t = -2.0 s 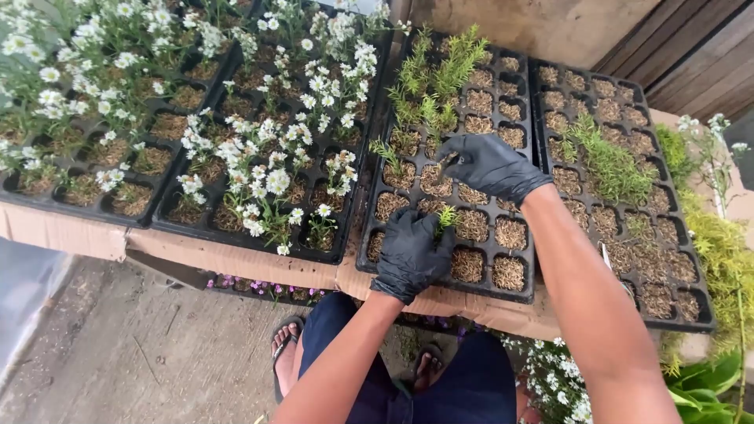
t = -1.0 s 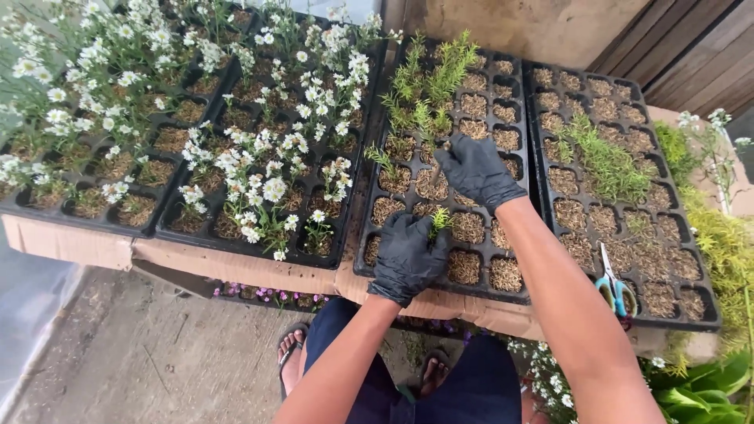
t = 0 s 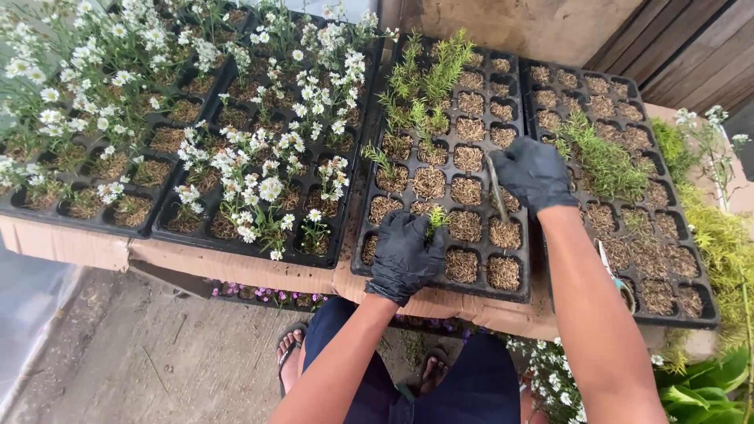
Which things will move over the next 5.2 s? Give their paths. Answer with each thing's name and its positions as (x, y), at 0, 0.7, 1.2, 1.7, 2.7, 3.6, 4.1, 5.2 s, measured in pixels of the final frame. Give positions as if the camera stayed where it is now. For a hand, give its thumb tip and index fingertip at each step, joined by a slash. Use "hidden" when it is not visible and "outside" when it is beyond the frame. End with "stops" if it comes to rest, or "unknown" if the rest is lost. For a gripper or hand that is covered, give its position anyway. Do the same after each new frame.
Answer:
bright green tufted cutting: (436, 219) (431, 217) (437, 161) (428, 174) (427, 180) (428, 177) (432, 188) (433, 181)
left hand: (441, 230)/(429, 228) (448, 227)/(422, 194) (447, 227)/(412, 189) (442, 231)/(411, 193) (441, 232)/(415, 193) (439, 229)/(412, 189) (443, 230)/(414, 187) (430, 231)/(409, 191)
right hand: (486, 157)/(501, 166) (434, 232)/(431, 213) (439, 167)/(442, 161) (433, 183)/(439, 178) (434, 191)/(438, 174) (428, 181)/(441, 185) (436, 193)/(425, 181) (445, 209)/(423, 191)

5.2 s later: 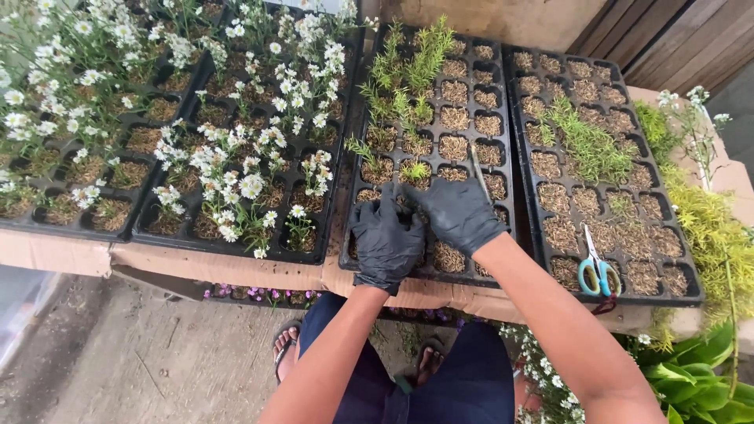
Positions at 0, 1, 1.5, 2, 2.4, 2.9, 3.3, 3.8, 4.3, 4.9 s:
thin wooden stick: (478, 172) hidden hidden hidden hidden hidden hidden hidden hidden (474, 157)
left hand: (415, 222)/(393, 183) (413, 225)/(394, 187) (414, 224)/(394, 184) (415, 224)/(394, 185) (415, 227)/(395, 186) (415, 226)/(397, 187) (416, 223)/(396, 182) (417, 220)/(393, 179) (414, 217)/(394, 178) (401, 211)/(386, 177)
right hand: (429, 199)/(407, 183) (462, 177)/(445, 169) (436, 182)/(428, 165) (414, 171)/(412, 136) (449, 180)/(435, 162) (447, 186)/(427, 177) (454, 191)/(429, 189) (442, 193)/(422, 191) (462, 188)/(456, 168) (466, 175)/(472, 171)

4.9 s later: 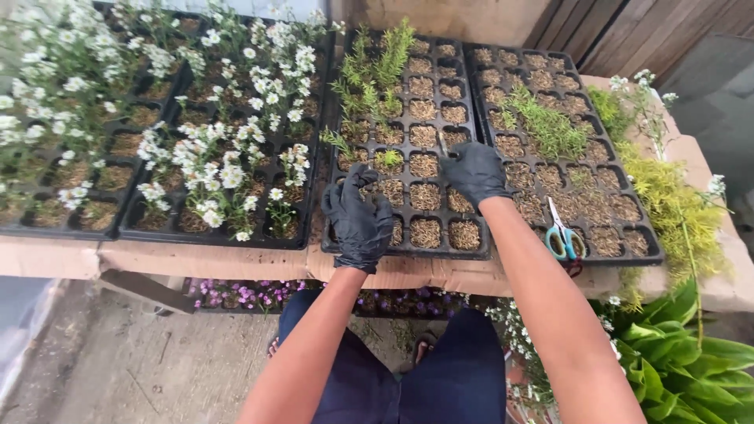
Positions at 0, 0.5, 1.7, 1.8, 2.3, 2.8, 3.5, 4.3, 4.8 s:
thin wooden stick: (444, 146) (444, 167) (360, 182) (357, 181) (353, 184) hidden hidden hidden (359, 183)
left hand: (377, 198)/(360, 165) (385, 220)/(368, 190) (385, 242)/(360, 206) (385, 243)/(361, 206) (384, 239)/(362, 204) (389, 235)/(368, 202) (395, 233)/(377, 203) (390, 228)/(370, 202) (363, 232)/(364, 199)
right hand: (437, 162)/(443, 159) (442, 169)/(441, 168) (362, 183)/(356, 178) (361, 183)/(358, 183) (363, 181)/(369, 178) (354, 180)/(368, 183) (350, 189)/(355, 186) (348, 183)/(347, 182) (359, 182)/(362, 178)

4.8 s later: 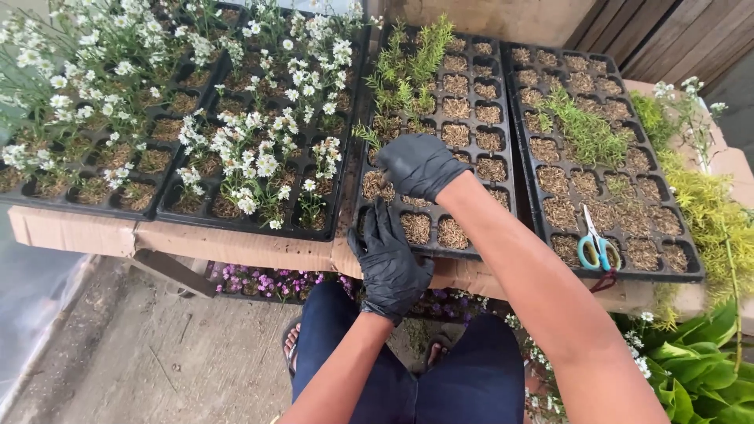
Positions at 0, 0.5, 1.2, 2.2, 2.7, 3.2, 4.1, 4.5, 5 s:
thin wooden stick: (386, 177) (408, 164) (474, 200) stops
left hand: (389, 225)/(393, 192) (392, 225)/(395, 190) (410, 227)/(409, 192) (430, 260)/(393, 199) (384, 230)/(386, 192) (389, 239)/(386, 198) (409, 246)/(386, 200) (400, 238)/(377, 199) (387, 239)/(385, 195)
right hand: (385, 176)/(388, 172) (409, 171)/(413, 174) (488, 186)/(490, 178) (515, 92)/(506, 109) (406, 155)/(412, 172) (384, 178)/(390, 176) (391, 197)/(394, 188) (386, 192)/(389, 187) (386, 193)/(373, 170)

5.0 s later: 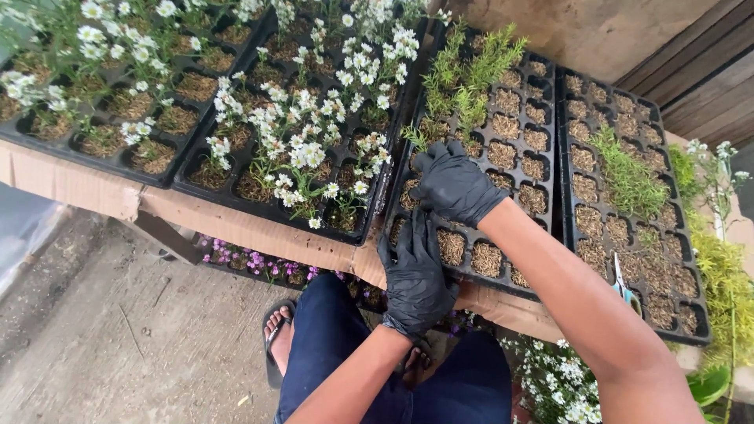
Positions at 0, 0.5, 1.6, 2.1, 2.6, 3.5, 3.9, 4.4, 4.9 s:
left hand: (423, 254)/(437, 211) (429, 244)/(431, 208) (447, 237)/(438, 202) (444, 246)/(430, 212) (436, 245)/(428, 206) (430, 258)/(440, 208) stops
right hand: (417, 199)/(409, 173) (435, 191)/(423, 165) (440, 217)/(430, 204) (430, 197)/(434, 206) (425, 212)/(418, 196) (619, 233)/(605, 234) (689, 256)/(681, 248) (638, 218)/(640, 217) (637, 217)/(637, 212)

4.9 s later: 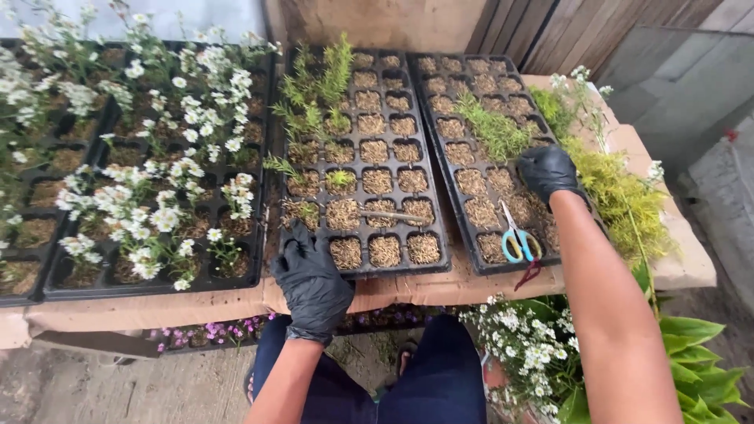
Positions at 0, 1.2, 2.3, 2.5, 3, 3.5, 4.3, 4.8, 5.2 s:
thin wooden stick: (394, 216) (394, 216) (391, 214) (391, 214) (375, 213) hidden hidden (336, 203) (333, 198)
feathery green cutting: hidden (426, 166) (376, 171) stops
right hand: (520, 162)/(520, 157) (430, 195)/(428, 186) (404, 226)/(405, 214) (403, 225)/(407, 216) (390, 226)/(394, 215) (362, 197)/(362, 214) (328, 207)/(354, 215) (341, 208)/(339, 194) (331, 199)/(327, 192)

